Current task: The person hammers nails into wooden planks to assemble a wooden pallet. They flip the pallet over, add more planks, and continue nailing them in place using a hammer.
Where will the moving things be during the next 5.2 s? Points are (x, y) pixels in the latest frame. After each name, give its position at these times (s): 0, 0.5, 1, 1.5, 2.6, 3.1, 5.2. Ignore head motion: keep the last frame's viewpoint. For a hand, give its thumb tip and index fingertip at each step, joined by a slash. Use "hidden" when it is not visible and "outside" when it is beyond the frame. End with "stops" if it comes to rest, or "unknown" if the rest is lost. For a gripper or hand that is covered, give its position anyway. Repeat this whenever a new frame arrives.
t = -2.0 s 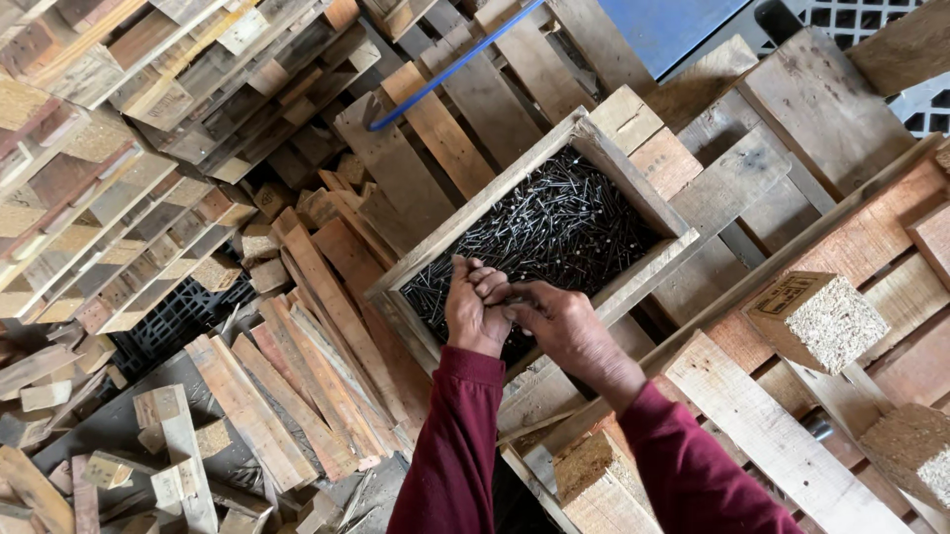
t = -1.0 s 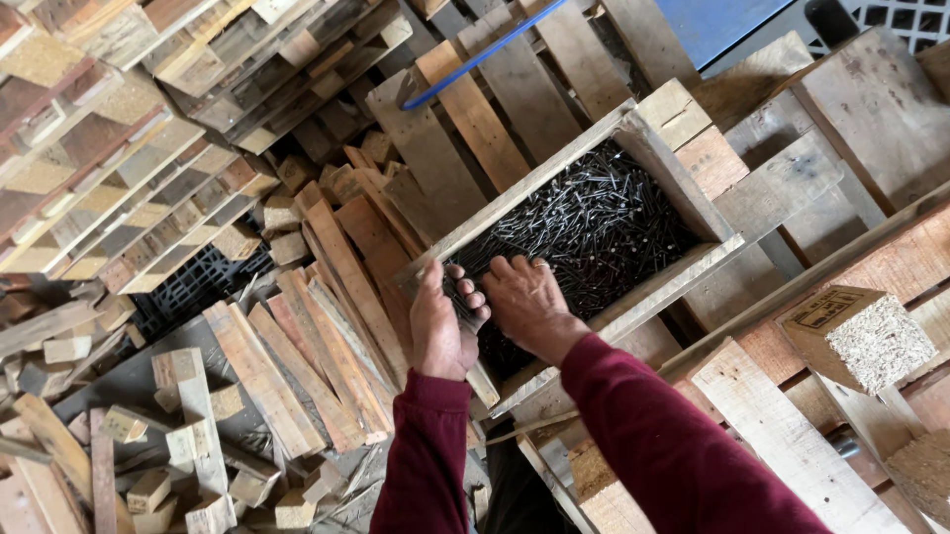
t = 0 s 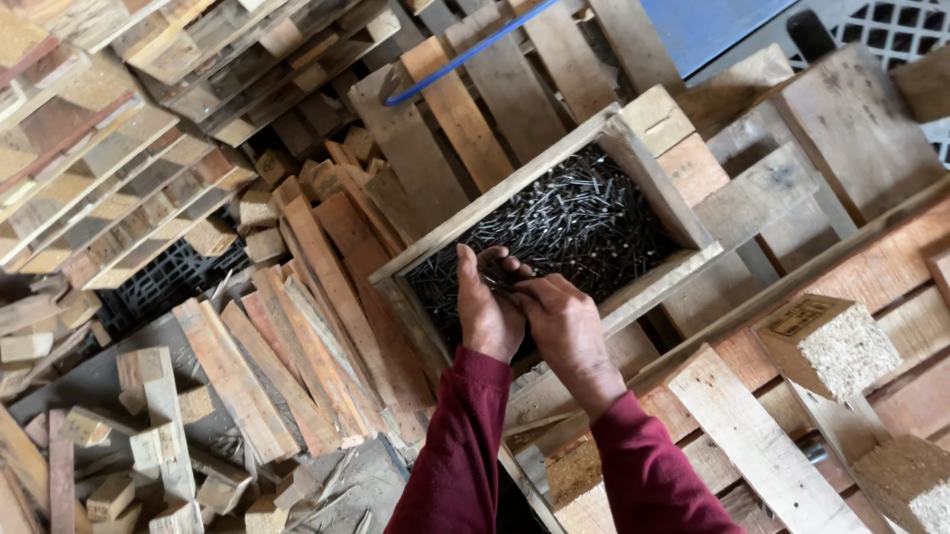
black claw hammer: (816, 451) (816, 451) (816, 451) (816, 451) (751, 518) outside outside
handful of dark nails: (500, 279) (583, 307) outside outside outside outside outside
left hand: (460, 250)/(498, 256) (548, 265)/(574, 278) outside outside outside outside outside
right hand: (522, 295)/(522, 287) (617, 335)/(614, 332) outside outside outside outside outside

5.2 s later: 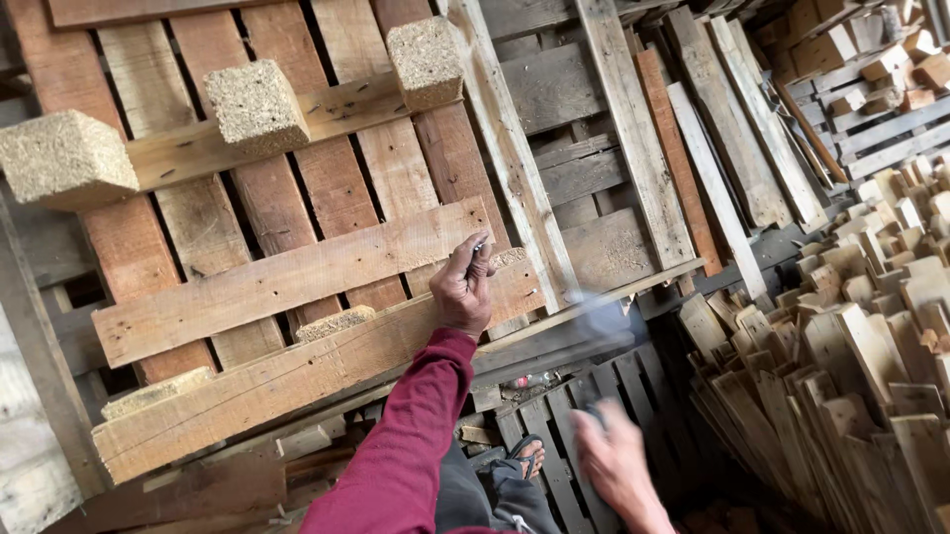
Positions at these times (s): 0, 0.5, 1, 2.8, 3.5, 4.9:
black claw hammer: (601, 371) (567, 364) (559, 361) (543, 337) (790, 386) (353, 362)
handful of dark nails: (478, 255) (462, 253) (462, 253) (430, 254) (439, 242) (142, 425)
left hand: (486, 247)/(485, 232) (476, 241)/(469, 236) (480, 244)/(475, 249) (437, 245)/(443, 238) (443, 236)/(445, 226) (141, 400)/(146, 393)
right hand: (615, 397)/(601, 410) (586, 388)/(585, 408) (556, 401)/(553, 423) (586, 370)/(580, 385) (750, 462)/(678, 400) (411, 384)/(427, 374)

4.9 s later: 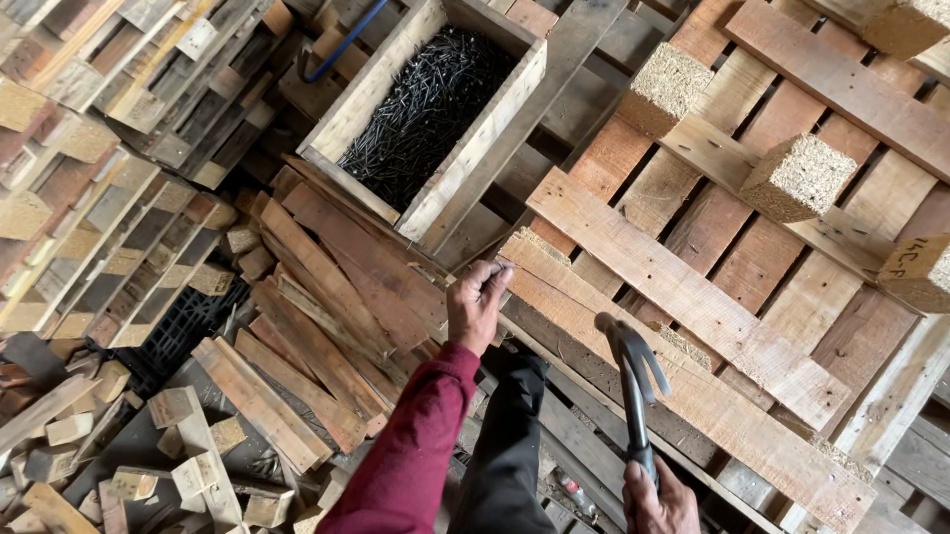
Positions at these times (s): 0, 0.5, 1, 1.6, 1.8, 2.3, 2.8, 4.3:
black claw hammer: (634, 408) (628, 397) (654, 366) (774, 387) (597, 346) (674, 358) (774, 426) (599, 347)
handful of dark nails: (488, 280) (498, 287) (500, 261) (502, 230) (501, 234) (501, 238) (500, 228) (463, 248)
left hand: (509, 269)/(511, 267) (527, 289)/(530, 280) (495, 248)/(497, 241) (528, 221)/(516, 235) (528, 224)/(516, 237) (525, 227)/(518, 238) (524, 207)/(517, 224) (453, 222)/(459, 224)
right hand: (629, 463)/(627, 464) (620, 458)/(617, 463) (639, 433)/(629, 434) (666, 418)/(645, 409) (624, 409)/(632, 413) (659, 418)/(646, 430) (676, 411)/(659, 397) (607, 399)/(611, 399)

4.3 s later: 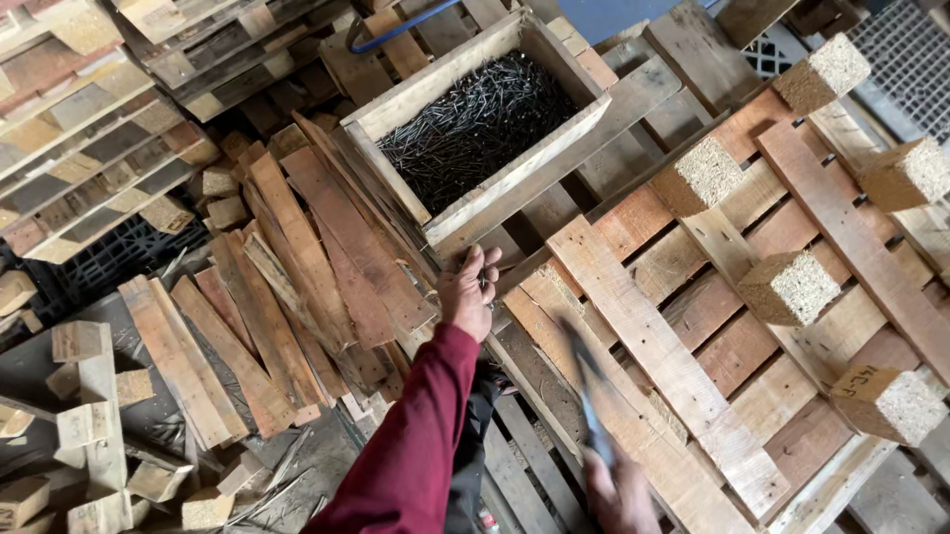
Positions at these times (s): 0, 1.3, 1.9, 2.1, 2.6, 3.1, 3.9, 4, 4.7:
black claw hammer: (588, 403) (581, 422) (631, 389) (612, 376) (622, 368) (672, 360) (609, 393) (577, 371) outside
handful of dark nails: (481, 274) (510, 283) (524, 294) (522, 293) (511, 281) hidden hidden hidden (618, 443)
left hand: (479, 248)/(483, 251) (529, 282)/(526, 282) (546, 301)/(547, 294) (544, 297)/(544, 289) (536, 270)/(529, 280) (526, 258)/(524, 268) (472, 254)/(470, 242) (466, 280)/(468, 278) (637, 454)/(638, 445)
right hand: (587, 456)/(586, 455) (570, 471)/(564, 470) (607, 442)/(587, 450) (614, 439)/(598, 462) (640, 433)/(626, 455) (673, 440)/(654, 445) (597, 422)/(598, 418) (590, 452)/(587, 456) outside

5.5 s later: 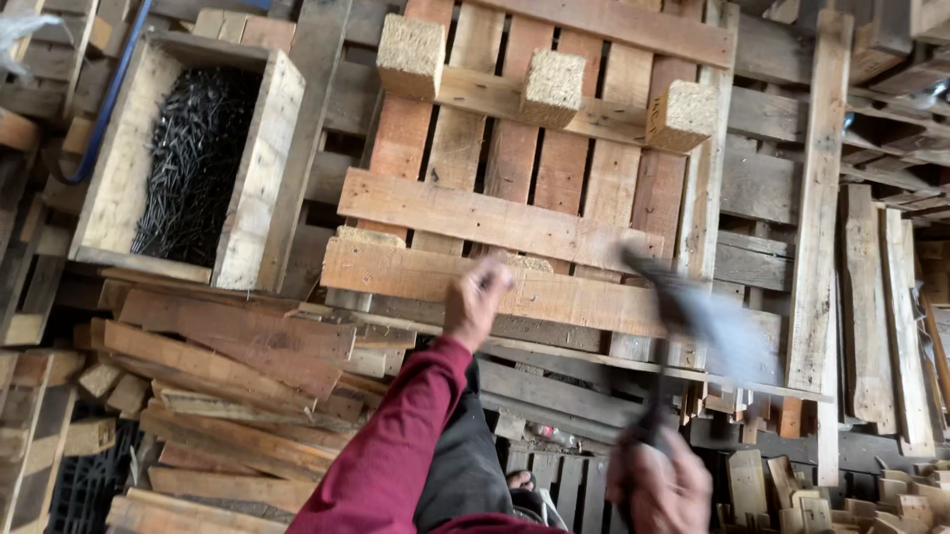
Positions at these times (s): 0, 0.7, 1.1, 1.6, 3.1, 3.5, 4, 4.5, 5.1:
black claw hammer: (661, 386) (770, 470) (845, 467) (613, 372) (561, 323) (759, 366) (556, 357) (701, 292) (632, 232)
handful of dark nails: (496, 284) (469, 240) (479, 240) (484, 263) hidden hidden hidden hidden hidden
pale pinkish wooden plank: (502, 223) (502, 223) (502, 223) (502, 223) (502, 223) (502, 223) (502, 223) (506, 230) (549, 110)
left hand: (504, 266)/(506, 258) (478, 226)/(474, 199) (489, 221)/(488, 223) (506, 257)/(505, 253) (441, 224)/(448, 224) (440, 221)/(448, 221) (487, 237)/(479, 222) (462, 247)/(443, 232) (498, 111)/(481, 100)
right hand: (636, 439)/(615, 424) (689, 437)/(663, 419) (746, 431)/(713, 406) (598, 408)/(593, 414) (597, 356)/(597, 374) (662, 345)/(639, 350) (567, 379)/(570, 386) (691, 349)/(696, 354) (724, 210)/(738, 198)

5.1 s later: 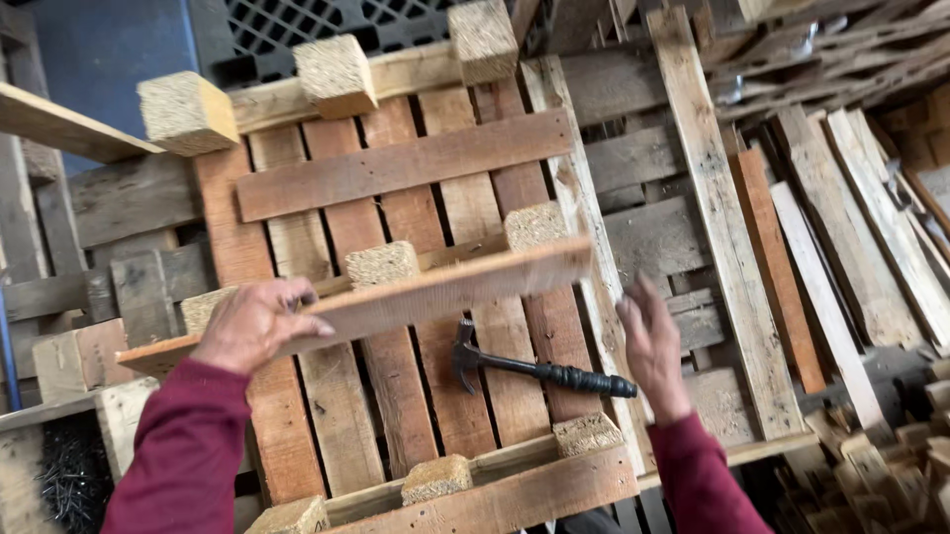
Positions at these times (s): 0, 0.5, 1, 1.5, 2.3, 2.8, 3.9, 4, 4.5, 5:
black claw hammer: (531, 369) (531, 369) (531, 369) (531, 369) (531, 369) (531, 369) (608, 368) (638, 366) (606, 324) (611, 336)
handful of dark nails: hidden hidden hidden hidden hidden hidden (484, 340) (495, 337) (520, 232) (500, 250)
pale pinkish wooden plank: (378, 307) (399, 273) (386, 279) (394, 287) (386, 294) (387, 285) stops
left hand: (329, 332)/(310, 321) (364, 333)/(332, 265) (443, 321)/(398, 244) (534, 296)/(498, 230) (534, 293)/(503, 225) (500, 253)/(499, 250) (458, 321)/(470, 321) (470, 307)/(484, 311) (536, 235)/(536, 230) (525, 246)/(522, 241)
right hand: (611, 310)/(626, 276) (579, 233)/(582, 227) (566, 263)/(565, 252) (563, 274)/(558, 265) (562, 275)/(556, 270) (580, 283)/(582, 269) (638, 410)/(638, 397) (652, 417)/(651, 410) (599, 384)/(603, 386) (606, 389)/(579, 409)

